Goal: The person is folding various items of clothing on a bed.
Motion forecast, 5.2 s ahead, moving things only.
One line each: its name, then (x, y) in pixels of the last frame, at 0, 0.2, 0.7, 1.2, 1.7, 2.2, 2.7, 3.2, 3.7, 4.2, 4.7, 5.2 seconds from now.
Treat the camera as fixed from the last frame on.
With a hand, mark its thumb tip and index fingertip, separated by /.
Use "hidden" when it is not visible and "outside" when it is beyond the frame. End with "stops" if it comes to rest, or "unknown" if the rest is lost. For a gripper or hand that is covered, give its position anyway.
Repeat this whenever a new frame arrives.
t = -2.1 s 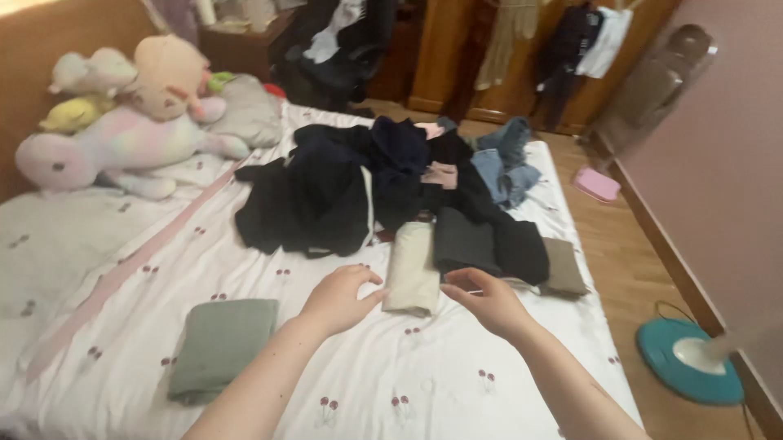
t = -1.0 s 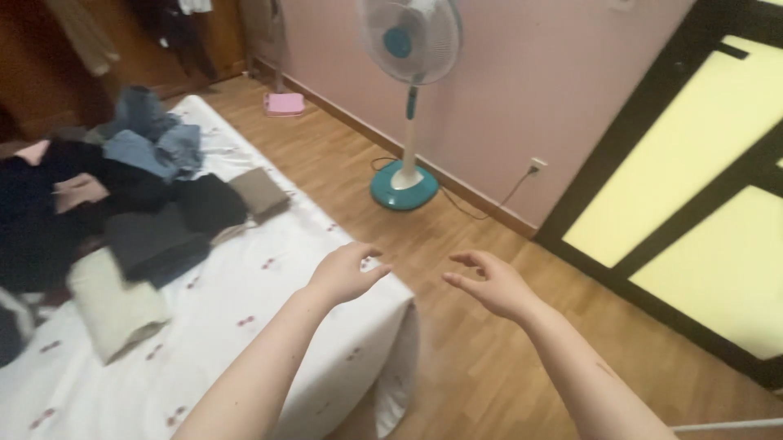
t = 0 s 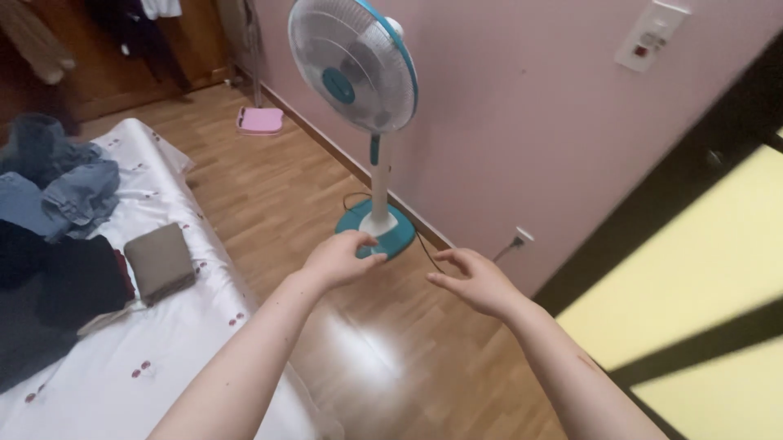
black sweatpants: (15, 251) (15, 251) (15, 251) (15, 251) (15, 251) (15, 251) (15, 251) (15, 251) (15, 251) outside outside outside
left hand: (382, 258)/(373, 244) (368, 223)/(354, 214) (287, 214)/(266, 217) (165, 202)/(141, 211) (45, 215)/(22, 227) outside outside outside outside outside outside outside
right hand: (430, 277)/(438, 257) (415, 233)/(416, 216) (333, 200)/(325, 192) (211, 191)/(203, 186) (108, 189)/(102, 186) (50, 183)/(40, 188) (17, 193)/(7, 197) outside outside outside outside outside

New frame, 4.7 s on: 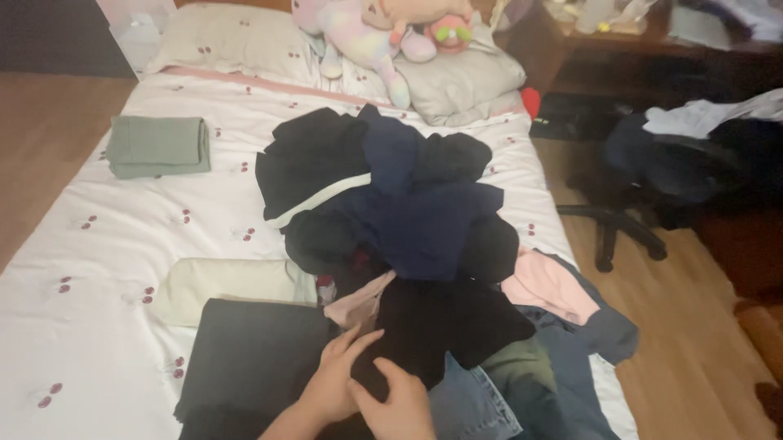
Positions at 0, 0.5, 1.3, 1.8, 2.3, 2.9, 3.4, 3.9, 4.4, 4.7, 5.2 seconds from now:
black sweatpants: (428, 332) (327, 377) outside outside outside outside outside outside outside outside outside
left hand: (371, 388)/(376, 333) (211, 322)/(266, 313) outside outside outside outside outside outside outside outside outside
right hand: (354, 389)/(376, 364) (385, 390)/(409, 356) outside outside outside outside outside outside outside outside outside

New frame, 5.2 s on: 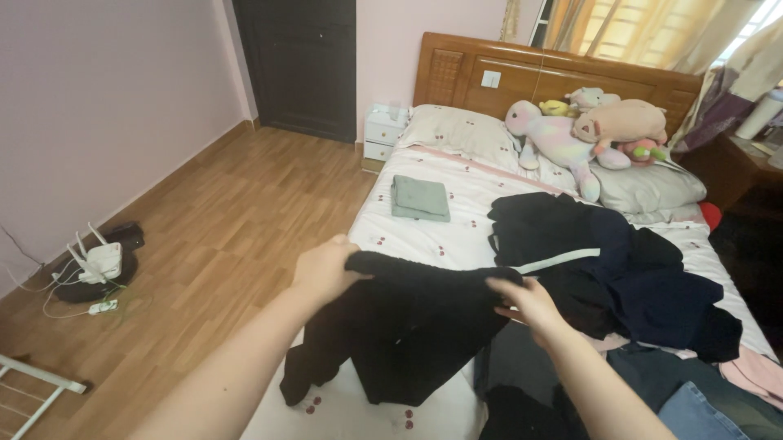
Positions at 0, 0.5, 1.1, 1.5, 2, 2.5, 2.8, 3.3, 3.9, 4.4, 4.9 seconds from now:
black sweatpants: (404, 318) (407, 275) (402, 259) (412, 246) (404, 251) (413, 264) (425, 244) (432, 235) (419, 244) (437, 291) (446, 376)
left hand: (370, 277)/(360, 259) (359, 205)/(353, 196) (357, 172)/(349, 170) (394, 169)/(369, 169) (440, 179)/(436, 161) (438, 219)/(467, 201) (416, 162)/(364, 129) (444, 137)/(436, 108) (468, 159)/(455, 103) (459, 206)/(441, 164) (467, 218)/(440, 181)
right hand: (505, 279)/(515, 280) (501, 237)/(501, 227) (526, 216)/(514, 215) (467, 189)/(469, 190) (445, 158)/(438, 155) (458, 159)/(461, 155) (480, 145)/(476, 142) (506, 132)/(517, 126) (542, 101)/(510, 114) (494, 220)/(487, 183) (535, 210)/(494, 191)

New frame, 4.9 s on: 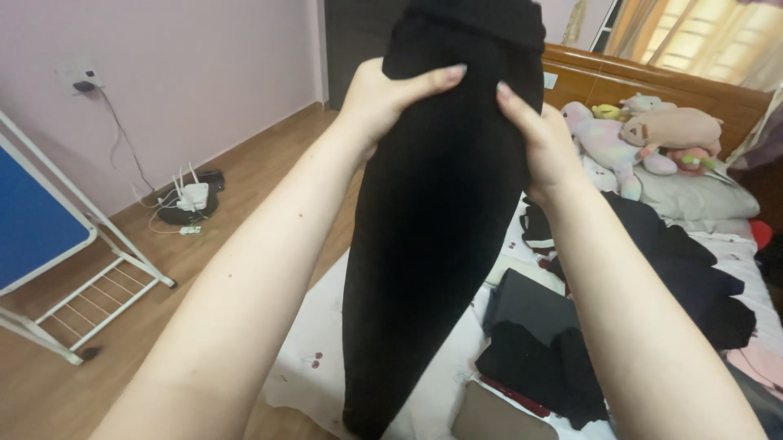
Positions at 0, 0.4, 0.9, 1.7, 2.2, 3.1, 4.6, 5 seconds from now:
black sweatpants: (434, 214) (419, 241) (421, 248) (422, 258) (424, 259) (413, 279) (390, 338) (384, 344)
left hand: (452, 82)/(445, 76) (442, 145)/(432, 145) (438, 203)/(434, 206) (428, 226)/(415, 227) (430, 220)/(416, 221) (389, 285)/(382, 268) (348, 420)/(329, 416) (336, 430)/(322, 431)
right hand: (503, 95)/(485, 95) (473, 152)/(464, 159) (462, 210)/(458, 219) (437, 237)/(451, 224) (442, 238)/(453, 223) (426, 298)/(439, 283) outside outside

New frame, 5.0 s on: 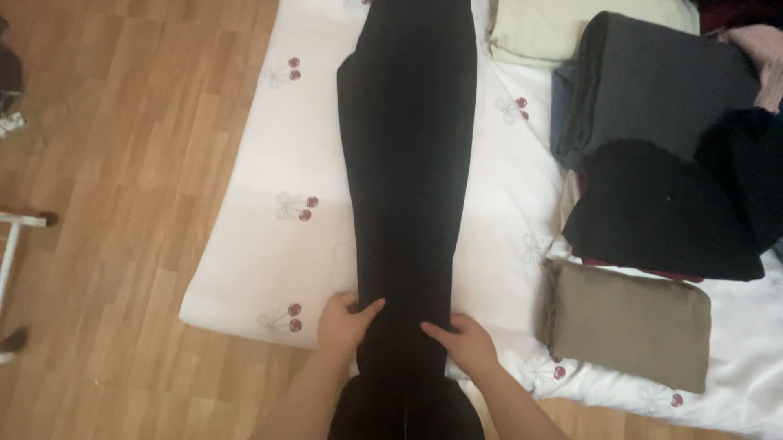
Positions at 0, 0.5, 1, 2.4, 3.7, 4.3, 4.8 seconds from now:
black sweatpants: (406, 171) (408, 163) (413, 151) (426, 52) (422, 55) (437, 47) (426, 75)
left hand: (384, 302)/(366, 303) (394, 299)/(383, 291) (389, 181)/(385, 193) outside/(380, 22) (375, 37)/(362, 35) (413, 52)/(395, 14) (394, 127)/(377, 140)
right hand: (426, 327)/(435, 326) (426, 326)/(440, 331) (476, 202)/(459, 212) (458, 68)/(468, 74) (467, 55)/(482, 67) (466, 51)/(495, 33) (457, 138)/(460, 147)

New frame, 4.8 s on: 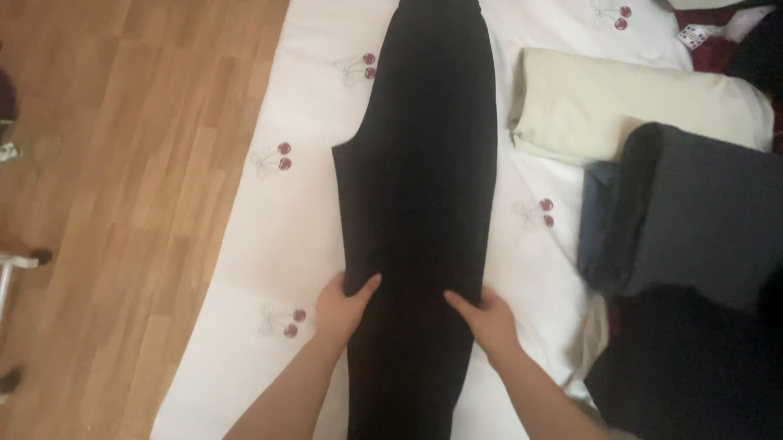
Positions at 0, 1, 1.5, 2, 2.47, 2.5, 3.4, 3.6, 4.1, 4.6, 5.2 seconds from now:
black sweatpants: (418, 208) (397, 319) (392, 344) (397, 322) (407, 276) (408, 277) (408, 233) (410, 227) (408, 224) (408, 232) (410, 241)
left hand: (379, 277)/(361, 277) outside outside outside (377, 397)/(362, 381) (379, 390)/(364, 381) (403, 382)/(375, 350) (388, 361)/(356, 333) (394, 366)/(358, 374) (376, 392)/(350, 381) (370, 407)/(347, 421)
right hand: (451, 293)/(456, 290) outside outside outside outside/(438, 411) outside/(439, 405) (438, 304)/(444, 282) (440, 304)/(454, 282) (432, 341)/(447, 333) (428, 411)/(433, 371) (438, 408)/(466, 381)

